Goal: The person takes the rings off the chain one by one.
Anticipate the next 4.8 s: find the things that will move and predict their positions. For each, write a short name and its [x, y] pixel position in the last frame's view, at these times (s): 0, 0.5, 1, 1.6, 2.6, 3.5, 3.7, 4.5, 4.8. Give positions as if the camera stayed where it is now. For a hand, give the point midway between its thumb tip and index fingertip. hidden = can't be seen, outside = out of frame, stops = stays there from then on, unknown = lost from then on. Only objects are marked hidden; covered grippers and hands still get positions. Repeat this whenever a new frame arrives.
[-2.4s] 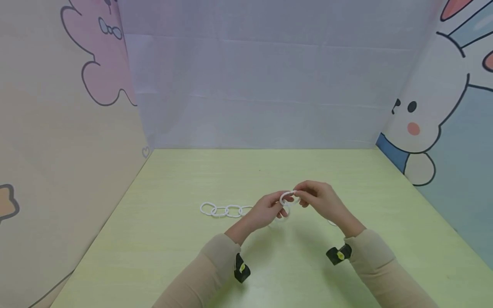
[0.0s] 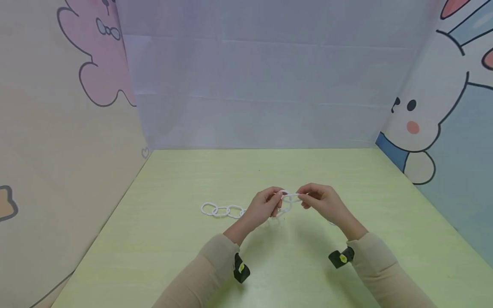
white plastic ring: [284, 201] [283, 199] [282, 199] [282, 198] [282, 199] [279, 200] [278, 198] stops

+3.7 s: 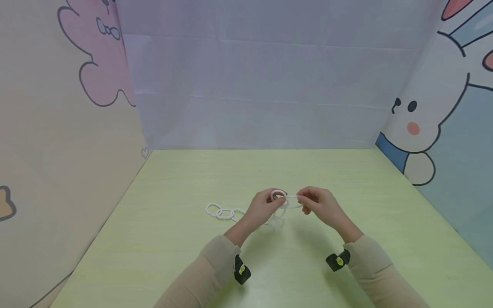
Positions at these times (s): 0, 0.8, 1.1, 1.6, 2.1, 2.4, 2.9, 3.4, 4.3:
white plastic ring: [293, 201] [295, 202] [299, 202] [304, 204] [308, 209] [310, 211] [313, 214] [316, 218] [322, 226]
left hand: [285, 197] [278, 189] stops
right hand: [296, 199] [300, 199] [302, 199] [307, 201] [313, 205] [315, 206] [317, 210] [320, 214] [324, 221]

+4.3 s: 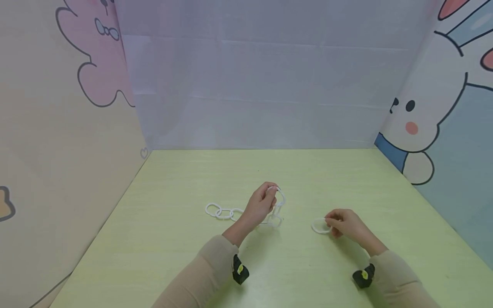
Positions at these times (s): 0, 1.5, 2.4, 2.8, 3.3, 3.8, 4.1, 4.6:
white plastic ring: [322, 226] [329, 237] stops
right hand: [324, 221] [329, 232] [325, 223] [320, 215] [311, 206] [304, 202] [300, 200] [292, 200]

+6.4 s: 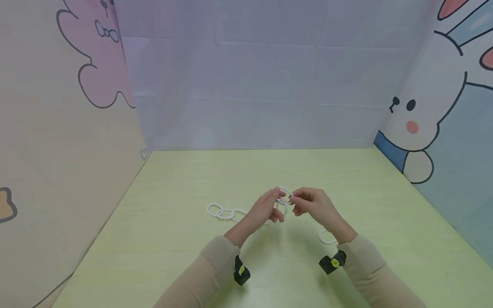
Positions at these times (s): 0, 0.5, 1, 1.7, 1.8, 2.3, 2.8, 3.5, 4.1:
white plastic ring: [284, 196] [287, 194] [292, 198] [291, 203] [291, 203] [290, 205] [286, 204] stops
left hand: [282, 192] [283, 204] [283, 199] [281, 197] [280, 198] [279, 198] [279, 195] stops

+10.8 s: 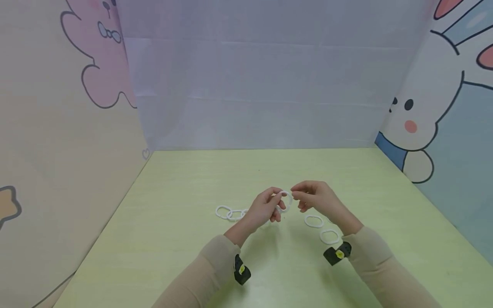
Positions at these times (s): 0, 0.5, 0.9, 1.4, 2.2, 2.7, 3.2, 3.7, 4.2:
left hand: [284, 195] [286, 199] [286, 199] [281, 199] [282, 202] [279, 206] [275, 200] stops

